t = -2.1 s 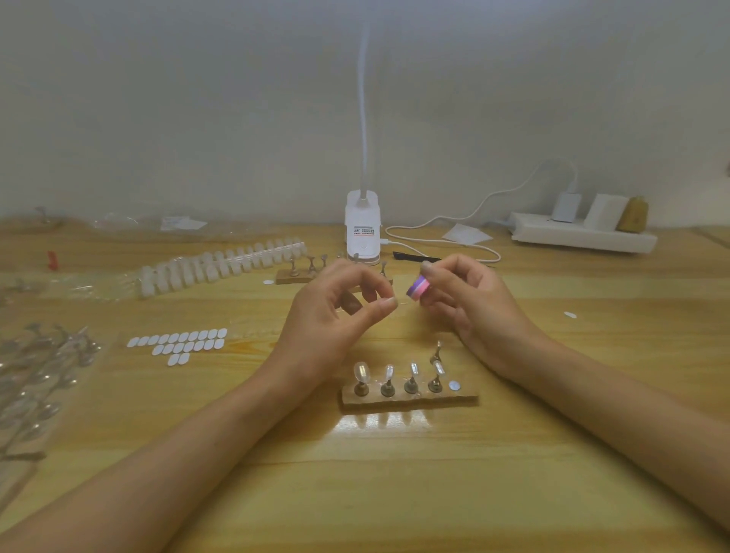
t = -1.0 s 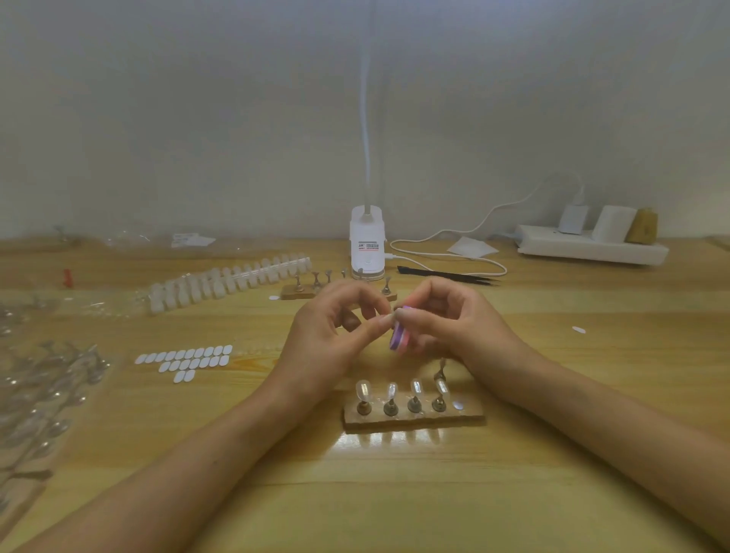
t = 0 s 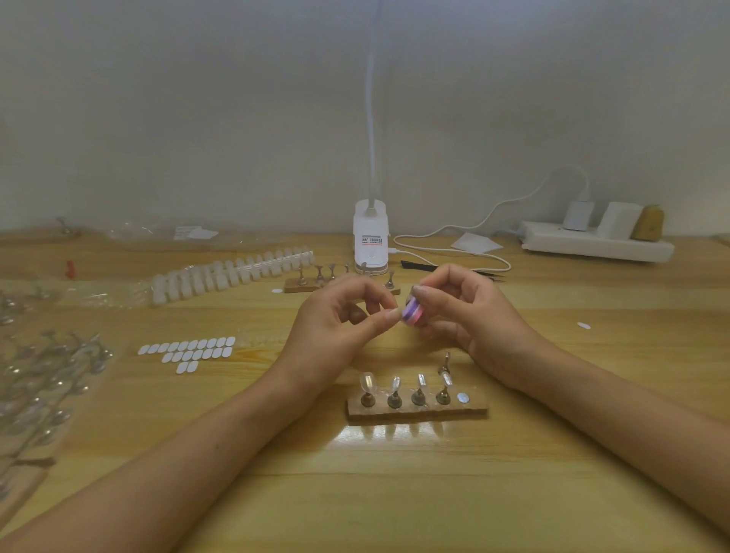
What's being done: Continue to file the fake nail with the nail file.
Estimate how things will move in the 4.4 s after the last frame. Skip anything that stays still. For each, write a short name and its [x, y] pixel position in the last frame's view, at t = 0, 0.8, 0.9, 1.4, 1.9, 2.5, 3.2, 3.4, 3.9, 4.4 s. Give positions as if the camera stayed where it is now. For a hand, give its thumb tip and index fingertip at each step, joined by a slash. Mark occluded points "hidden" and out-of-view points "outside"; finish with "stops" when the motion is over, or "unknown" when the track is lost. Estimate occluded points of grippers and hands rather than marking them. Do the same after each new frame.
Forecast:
purple and pink nail buffer: [413, 310] [407, 312] [409, 309] [414, 302] [406, 314] [398, 326] [405, 330] [420, 308] [416, 314] [435, 317]
left hand: [399, 313]/[397, 315] [401, 310]/[397, 312] [399, 308]/[395, 310] [400, 306]/[394, 311] [396, 305]/[392, 309] [397, 305]/[392, 309] [401, 309]/[397, 310] [404, 313]/[404, 314] [400, 309]/[399, 310] [407, 300]/[399, 308]
right hand: [416, 291]/[415, 290] [414, 294]/[414, 291] [414, 292]/[417, 291] [416, 292]/[419, 292] [411, 301]/[413, 299] [402, 314]/[407, 307] [408, 301]/[412, 305] [424, 282]/[423, 292] [418, 292]/[417, 297] [423, 308]/[414, 276]

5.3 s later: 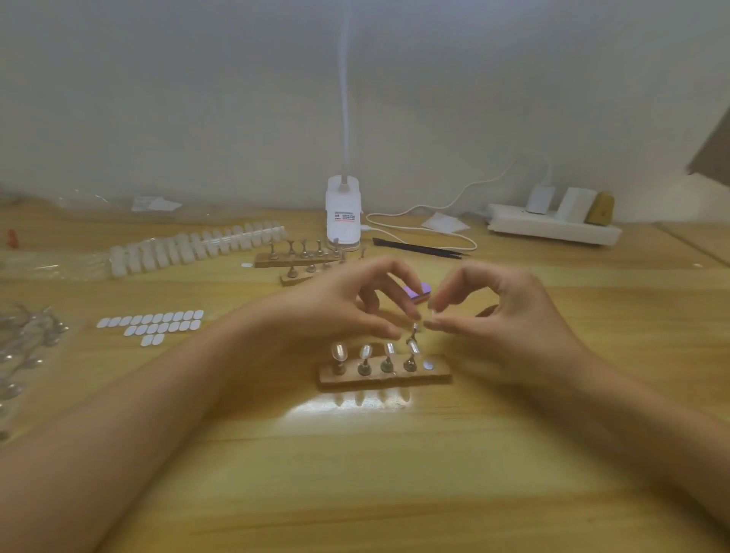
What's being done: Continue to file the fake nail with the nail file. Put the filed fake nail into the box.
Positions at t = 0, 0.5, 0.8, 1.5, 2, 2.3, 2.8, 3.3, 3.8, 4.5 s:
wooden nail holder with clear tips: [384, 373] [384, 373] [384, 373] [384, 373] [384, 373] [384, 373] [507, 325] [726, 274] outside hidden
small metal nail stand: [413, 335] [411, 337] [410, 337] [414, 332] [432, 337] [436, 361] [561, 322] hidden hidden hidden
clear fake nail: [431, 314] [415, 328] [415, 329] [413, 322] [436, 325] [437, 349] [561, 315] hidden hidden hidden
left hand: [404, 332]/[420, 292] [412, 338]/[424, 295] [411, 338]/[423, 296] [413, 340]/[424, 291] [382, 263]/[385, 241] [350, 225]/[366, 225] [381, 240]/[394, 236] [429, 281]/[452, 268] [454, 309]/[478, 287] [565, 328]/[565, 324]
right hand: [422, 323]/[437, 313] [406, 344]/[423, 327] [406, 344]/[423, 331] [403, 320]/[426, 318] [423, 338]/[437, 336] [424, 364]/[437, 357] [541, 338]/[539, 320] [729, 283]/outside [723, 280]/outside outside

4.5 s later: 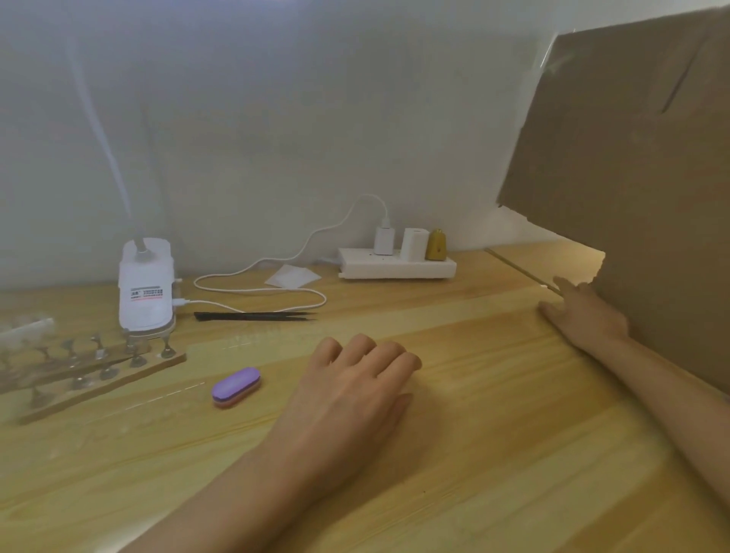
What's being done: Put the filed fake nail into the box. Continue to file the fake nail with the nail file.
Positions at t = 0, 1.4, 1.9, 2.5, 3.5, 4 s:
wooden nail holder with five metal pegs: [103, 385] outside [114, 539] stops
strip of clear fake nails: [131, 413] [98, 435] [133, 325] [144, 322] [191, 399] [165, 457]
left hand: [403, 397]/[408, 385] [48, 451]/[55, 428] [51, 370]/[73, 373] [53, 335]/[54, 278] [87, 412]/[67, 416] [68, 395]/[49, 401]
right hand: [542, 302]/[552, 289] [232, 519]/[188, 406] [171, 388]/[168, 365] [176, 366]/[175, 373] [200, 404]/[219, 413] [158, 463]/[146, 420]

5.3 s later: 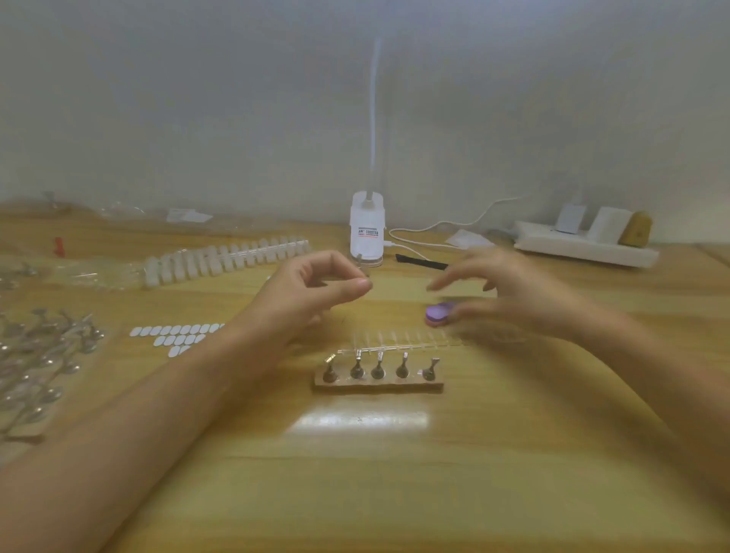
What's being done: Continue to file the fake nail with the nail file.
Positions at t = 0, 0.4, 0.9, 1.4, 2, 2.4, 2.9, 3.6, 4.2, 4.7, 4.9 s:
purple and pink nail buffer: [439, 314] [406, 279] [396, 297] [419, 262] [389, 296] [401, 271] [409, 260] [393, 279] [398, 282] [409, 273] [404, 264]
right hand: [442, 308]/[432, 291] [405, 302]/[401, 288] [396, 286]/[380, 281] [420, 251]/[425, 253] [392, 281]/[396, 275] [406, 266]/[405, 266] [414, 260]/[416, 257] [405, 273]/[407, 267] [404, 272]/[406, 268] [412, 264]/[419, 263] [405, 261]/[410, 262]

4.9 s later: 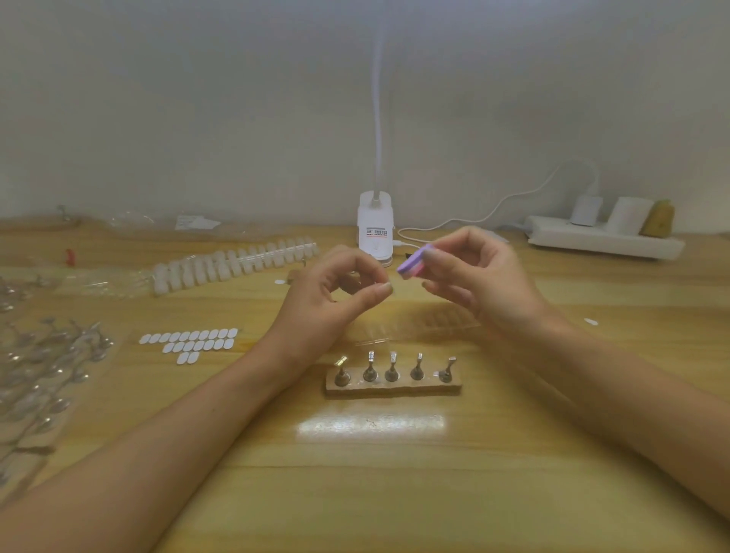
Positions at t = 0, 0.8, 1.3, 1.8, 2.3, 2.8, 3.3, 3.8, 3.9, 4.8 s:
purple and pink nail buffer: [415, 261] [399, 308] [390, 304] [393, 295] [427, 290] [439, 292] stops
clear fake nail: [391, 285] [390, 285] [387, 283] [384, 280] [388, 283] [393, 289] [474, 338] [457, 369] [457, 368] [454, 363]
left hand: [390, 288]/[385, 290] [389, 287]/[386, 286] [386, 284]/[383, 286] [385, 282]/[382, 284] [394, 282]/[386, 291] [397, 288]/[398, 295] [476, 381]/[497, 298] [476, 371]/[484, 282] [477, 368]/[478, 280] [461, 364]/[461, 273]
right hand: [416, 258]/[421, 259] [405, 285]/[404, 284] [403, 284]/[403, 282] [404, 286]/[411, 278] [419, 294]/[425, 273] [393, 297]/[392, 283] [485, 349]/[482, 337] [469, 381]/[467, 373] [468, 377]/[466, 371] [447, 371]/[452, 368]

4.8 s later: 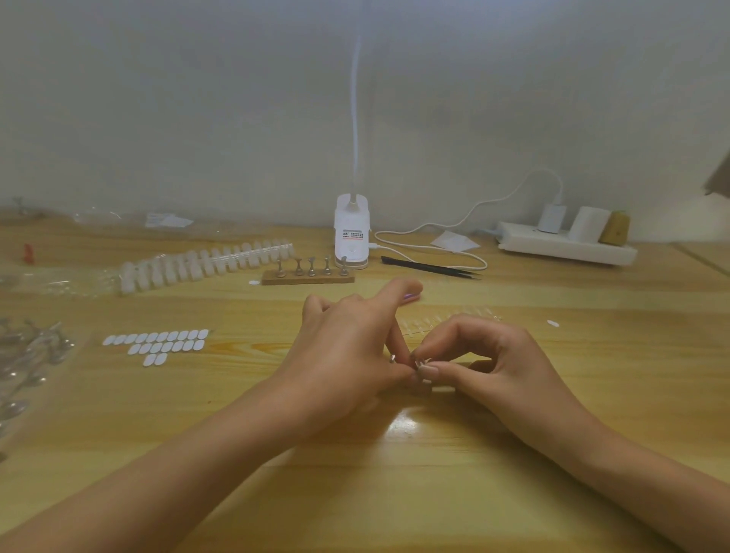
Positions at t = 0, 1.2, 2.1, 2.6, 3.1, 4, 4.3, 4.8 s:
purple and pink nail buffer: [408, 296] [408, 296] hidden hidden hidden [402, 288] [404, 273] [368, 282]
strip of clear fake nails: [445, 320] [445, 320] [381, 337] [377, 336] [397, 329] [402, 324] stops
clear fake nail: hidden hidden hidden hidden [356, 327] [347, 276] [345, 271] [356, 285]
left hand: [430, 364]/[431, 276] [427, 366]/[439, 279] [378, 330]/[370, 291] [347, 342]/[340, 324] [360, 331]/[350, 320] [344, 275]/[347, 276] [338, 270]/[351, 267] [358, 287]/[354, 288]
right hand: [416, 371]/[421, 368] [405, 354]/[402, 313] [368, 341]/[368, 323] [368, 341]/[368, 320] [377, 330]/[377, 320] [406, 284]/[400, 264] [408, 284]/[404, 268] [377, 286]/[365, 261]

